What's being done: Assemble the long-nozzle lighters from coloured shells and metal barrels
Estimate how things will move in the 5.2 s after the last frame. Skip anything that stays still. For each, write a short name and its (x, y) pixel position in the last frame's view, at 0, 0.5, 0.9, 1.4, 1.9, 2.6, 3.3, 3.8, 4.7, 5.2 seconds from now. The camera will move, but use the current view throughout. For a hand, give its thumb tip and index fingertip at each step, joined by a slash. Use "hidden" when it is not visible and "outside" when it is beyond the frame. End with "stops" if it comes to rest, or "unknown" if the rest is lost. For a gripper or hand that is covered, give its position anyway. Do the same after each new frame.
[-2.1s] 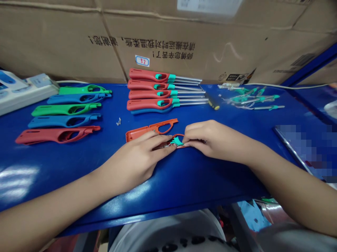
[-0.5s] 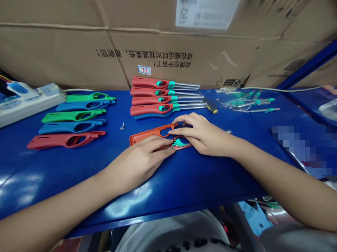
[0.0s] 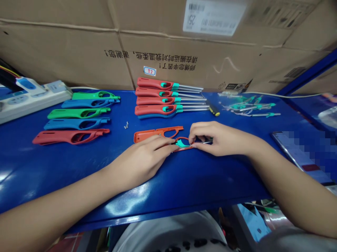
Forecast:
orange lighter shell cover: (157, 134) (157, 134) (157, 134) (157, 134) (157, 134) (157, 134) (157, 134) (157, 134) (163, 131) (170, 126)
left hand: (168, 155)/(180, 149) (168, 154)/(183, 149) (167, 154)/(182, 149) (161, 156)/(183, 149) (159, 155)/(178, 146) (161, 153)/(180, 146) (162, 154)/(178, 148) (160, 155)/(178, 147) (164, 152)/(178, 147) (162, 143)/(174, 127)
right hand: (196, 146)/(192, 147) (195, 146)/(192, 149) (197, 149)/(191, 153) (194, 151)/(186, 154) (193, 156)/(183, 152) (191, 156)/(186, 154) (192, 156)/(186, 154) (193, 154)/(186, 153) (190, 134)/(179, 134) (191, 125)/(193, 125)

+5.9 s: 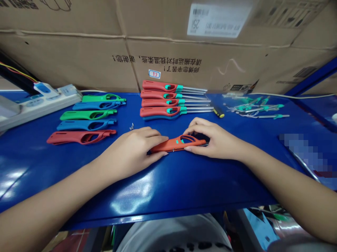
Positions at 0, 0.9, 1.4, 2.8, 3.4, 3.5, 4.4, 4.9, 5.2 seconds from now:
lighter body with teal trigger and metal barrel: (180, 148) (178, 144) (172, 135) (174, 148) (169, 134) (168, 140) (177, 145) (181, 143) (184, 142)
orange lighter shell cover: (175, 143) (174, 140) (168, 133) (170, 145) (163, 134) (162, 140) (168, 143) (172, 142) (175, 142)
left hand: (165, 153)/(168, 143) (166, 148)/(169, 138) (164, 138)/(160, 141) (169, 152)/(164, 151) (161, 142)/(158, 141) (165, 145)/(156, 150) (166, 151)/(171, 138) (165, 149)/(168, 138) (165, 148)/(169, 138)
right hand: (187, 148)/(183, 138) (187, 145)/(183, 139) (180, 139)/(182, 133) (181, 145)/(181, 144) (191, 131)/(187, 128) (186, 137)/(182, 134) (191, 143)/(193, 143) (205, 127)/(204, 128) (216, 115)/(217, 106)

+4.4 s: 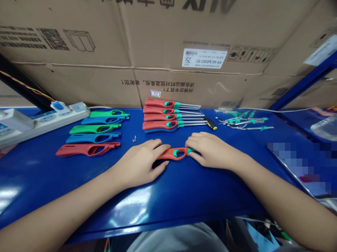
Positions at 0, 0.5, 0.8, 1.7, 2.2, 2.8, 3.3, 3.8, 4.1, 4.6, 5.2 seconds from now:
lighter body with teal trigger and metal barrel: (176, 155) (180, 153) (183, 152) (181, 165) (179, 166) (188, 163) (191, 157) (192, 157) (192, 157) (188, 159) (188, 159)
orange lighter shell cover: (168, 153) (172, 152) (174, 152) (176, 164) (175, 165) (180, 163) (183, 157) stops
black and yellow screwdriver: (210, 123) (210, 123) (210, 123) (161, 144) (158, 147) (168, 133) (199, 121) (197, 126) (197, 127) (174, 127) (181, 129)
small silver screw: hidden hidden hidden hidden (130, 142) (139, 136) (170, 141) (167, 149) (169, 151) (167, 158) (165, 161)
left hand: (167, 161)/(171, 149) (166, 159)/(168, 149) (165, 157)/(169, 148) (168, 173)/(170, 169) (167, 175)/(171, 168) (168, 173)/(174, 164) (174, 164)/(174, 152) (169, 150)/(171, 152) (170, 154)/(172, 155) (174, 161)/(174, 162) (172, 167)/(177, 155)
right hand: (189, 153)/(191, 153) (201, 139)/(200, 139) (209, 127)/(210, 120) (174, 150)/(165, 138) (172, 151)/(162, 140) (181, 136)/(176, 129) (213, 110)/(204, 112) (210, 114)/(201, 117) (206, 116)/(202, 119) (166, 141)/(175, 101) (174, 139)/(184, 107)

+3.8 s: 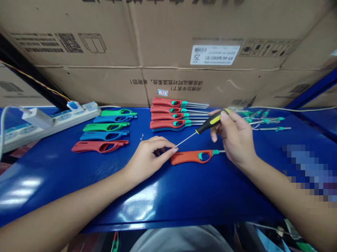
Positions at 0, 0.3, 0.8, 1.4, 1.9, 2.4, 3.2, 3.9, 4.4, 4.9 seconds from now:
lighter body with teal trigger and metal barrel: (200, 157) (200, 157) (196, 159) (196, 159) (193, 160) (192, 160) (199, 156) (196, 157) (196, 159) (199, 159)
orange lighter shell cover: (192, 156) (191, 156) (189, 157) (190, 158) (189, 159) (188, 160) (183, 161) (184, 161) (190, 159) (192, 158)
black and yellow screwdriver: (206, 125) (207, 126) (185, 127) (191, 129) (188, 132) (189, 138) (186, 148) (186, 142) (181, 136) (188, 139)
small silver screw: (174, 148) (176, 150) (175, 158) (173, 160) (174, 161) hidden hidden hidden hidden hidden
left hand: (176, 150)/(178, 151) (177, 153)/(180, 154) (181, 160)/(181, 161) (180, 166)/(184, 154) (181, 169)/(184, 158) (181, 169)/(182, 160) stops
right hand: (220, 113)/(210, 116) (217, 115)/(212, 118) (174, 141)/(186, 100) (183, 139)/(193, 106) (181, 144)/(189, 113) (181, 149)/(192, 119) (181, 159)/(190, 136) (177, 154)/(177, 122) (188, 138)/(176, 116) (189, 137)/(182, 125)

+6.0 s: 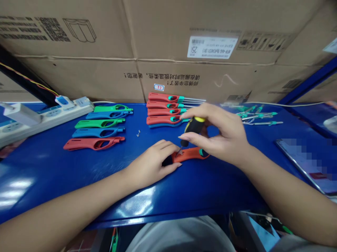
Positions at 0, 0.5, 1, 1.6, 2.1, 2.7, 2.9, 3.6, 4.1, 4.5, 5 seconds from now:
black and yellow screwdriver: (192, 130) (187, 128) (185, 128) (185, 126) (192, 132) (185, 130) (188, 131) (186, 135) stops
right hand: (184, 137)/(179, 119) (187, 130)/(174, 104) (180, 138)/(174, 108) (188, 127)/(173, 103) (180, 138)/(177, 117) (189, 126)/(173, 116) (192, 127)/(177, 114) (192, 129)/(175, 119) (193, 130)/(171, 124) (195, 130)/(171, 120) (189, 131)/(170, 116)

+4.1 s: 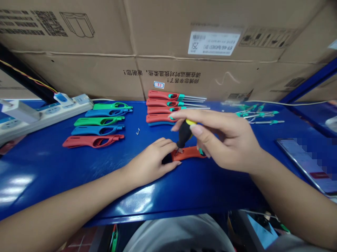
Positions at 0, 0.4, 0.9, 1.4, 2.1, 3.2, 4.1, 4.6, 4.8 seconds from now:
lighter body with teal trigger and metal barrel: (196, 153) (198, 152) (196, 152) (191, 153) (194, 152) (188, 154) (194, 152) stops
black and yellow screwdriver: (185, 133) (185, 131) (183, 131) (186, 131) (190, 136) (193, 133) (235, 102) (223, 115) (226, 117)
left hand: (180, 163)/(183, 154) (181, 163)/(184, 153) (181, 163)/(182, 154) (181, 161)/(182, 154) (182, 161)/(183, 154) (181, 162)/(185, 152) (174, 156)/(182, 146) (174, 155)/(185, 147) (174, 155)/(185, 147)
right hand: (193, 128)/(170, 122) (194, 128)/(170, 118) (189, 129)/(169, 113) (185, 131)/(172, 118) (190, 127)/(174, 118) (182, 142)/(181, 134) (231, 103)/(226, 103) (223, 120)/(218, 116) (215, 115)/(210, 106)

